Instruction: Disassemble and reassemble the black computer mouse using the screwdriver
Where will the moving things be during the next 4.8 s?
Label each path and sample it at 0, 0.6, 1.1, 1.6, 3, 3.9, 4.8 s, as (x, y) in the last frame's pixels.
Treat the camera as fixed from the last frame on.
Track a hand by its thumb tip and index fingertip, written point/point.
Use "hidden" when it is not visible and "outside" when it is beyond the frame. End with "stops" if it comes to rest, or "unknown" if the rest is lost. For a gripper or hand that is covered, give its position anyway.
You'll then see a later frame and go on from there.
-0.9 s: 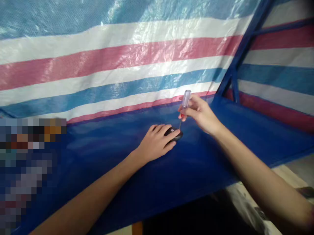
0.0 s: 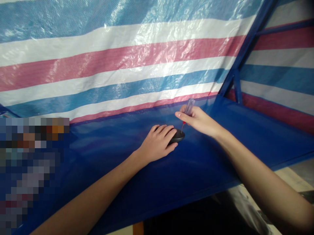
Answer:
clear-handled screwdriver: (187, 114) (182, 112) (189, 106) (189, 105) (189, 127) (182, 119) (182, 119)
black mouse base: (176, 136) (176, 136) (176, 135) (176, 135) (173, 133) (169, 132) (164, 141)
left hand: (176, 144)/(176, 132) (176, 143)/(175, 131) (176, 143)/(177, 131) (176, 144)/(184, 134) (176, 142)/(177, 129) (174, 141)/(167, 127) (163, 122)/(161, 126)
right hand: (175, 115)/(183, 119) (178, 119)/(179, 117) (182, 111)/(185, 108) (182, 110)/(185, 108) (193, 127)/(183, 127) (174, 144)/(163, 125) (167, 145)/(158, 120)

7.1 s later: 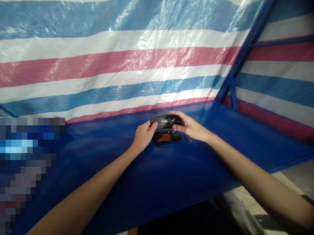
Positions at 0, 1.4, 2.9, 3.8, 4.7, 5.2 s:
green and orange circuit board: (166, 137) (168, 138) (167, 125) (171, 129) (171, 125) (166, 129)
left hand: (156, 123)/(157, 126) (163, 135)/(165, 135) (163, 125)/(165, 126) (170, 135)/(165, 118) (167, 133)/(167, 119) (159, 123)/(160, 132)
right hand: (174, 126)/(169, 113) (176, 136)/(173, 141) (170, 128)/(168, 128) (172, 128)/(170, 125) (173, 125)/(169, 115) (169, 127)/(174, 135)

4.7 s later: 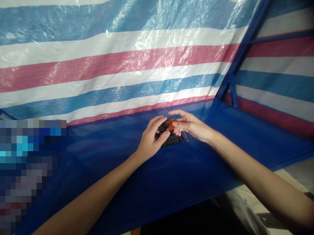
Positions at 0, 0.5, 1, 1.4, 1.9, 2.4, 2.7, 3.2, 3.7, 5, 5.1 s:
black mouse top shell: (163, 127) (163, 127) (163, 127) (163, 127) (163, 127) (163, 127) (163, 127) (163, 125) (166, 121) (165, 135) (166, 136)
green and orange circuit board: (171, 125) (166, 129) (165, 122) (166, 131) (166, 136) (164, 140) (163, 141) (167, 138) (167, 138) hidden hidden
left hand: (167, 133)/(166, 119) (159, 123)/(160, 133) (162, 124)/(162, 130) (158, 121)/(161, 133) (154, 122)/(156, 134) (161, 127)/(161, 132) (161, 128)/(162, 134) (162, 129)/(163, 134) (164, 135)/(166, 138) (148, 139)/(151, 121) (151, 142)/(156, 124)
right hand: (172, 125)/(168, 115) (168, 127)/(174, 135) (173, 117)/(174, 125) (167, 135)/(162, 128) (168, 142)/(165, 138) (167, 144)/(163, 142) (168, 143)/(161, 144) (171, 123)/(167, 121) (172, 120)/(170, 120) (168, 145)/(161, 133) (168, 146)/(160, 134)

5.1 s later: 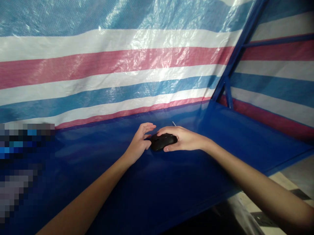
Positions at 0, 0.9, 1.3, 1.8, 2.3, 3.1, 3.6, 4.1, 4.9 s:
black mouse top shell: (163, 141) (157, 128) (156, 128) (160, 129) (160, 133) (159, 136) (159, 139) (157, 141) (159, 144)
left hand: (147, 146)/(152, 127) (158, 152)/(160, 132) (158, 155)/(161, 132) (158, 156)/(160, 136) (157, 151)/(159, 135) (159, 153)/(158, 132) (160, 157)/(156, 135) (152, 156)/(154, 134) (150, 159)/(153, 136)
right hand: (165, 151)/(156, 138) (168, 148)/(157, 135) (168, 151)/(156, 136) (168, 150)/(157, 137) (161, 153)/(153, 137) (157, 156)/(152, 138) (157, 159)/(152, 137) (159, 160)/(153, 138) (169, 158)/(163, 138)

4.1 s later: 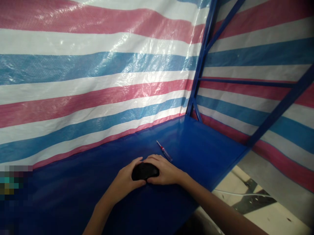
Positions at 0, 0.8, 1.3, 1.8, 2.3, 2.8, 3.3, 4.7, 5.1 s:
black mouse top shell: (145, 171) (149, 171) (152, 172) (149, 171) (150, 172) stops
left hand: (143, 181)/(142, 158) (141, 185)/(142, 161) (139, 171)/(141, 165) (142, 172)/(144, 165) (147, 184)/(146, 164) (146, 184)/(145, 164) (146, 183)/(145, 166) (146, 185)/(146, 162) (147, 187)/(146, 163)
right hand: (149, 184)/(142, 164) (157, 179)/(151, 163) (157, 178)/(151, 163) (156, 178)/(152, 163) (156, 179)/(152, 165) (157, 179)/(153, 163) (158, 179)/(154, 166) stops

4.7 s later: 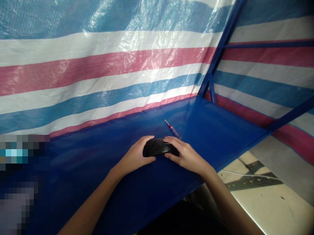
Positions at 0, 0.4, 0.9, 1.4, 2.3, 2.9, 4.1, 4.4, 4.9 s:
black mouse top shell: (160, 147) (160, 147) (161, 148) (161, 148) (164, 147) (164, 140) (159, 137) stops
left hand: (154, 158)/(154, 137) (155, 159)/(154, 138) (157, 159)/(153, 137) (157, 159)/(154, 138) (162, 158)/(160, 139) (167, 149)/(161, 132) (161, 146)/(157, 132) (160, 147)/(155, 130) (161, 144)/(157, 131)
right hand: (167, 154)/(162, 141) (167, 154)/(162, 142) (168, 155)/(163, 141) (169, 154)/(163, 141) (167, 150)/(162, 140) (165, 117)/(170, 123) (161, 141)/(155, 131) (164, 146)/(156, 131) (166, 144)/(157, 130)

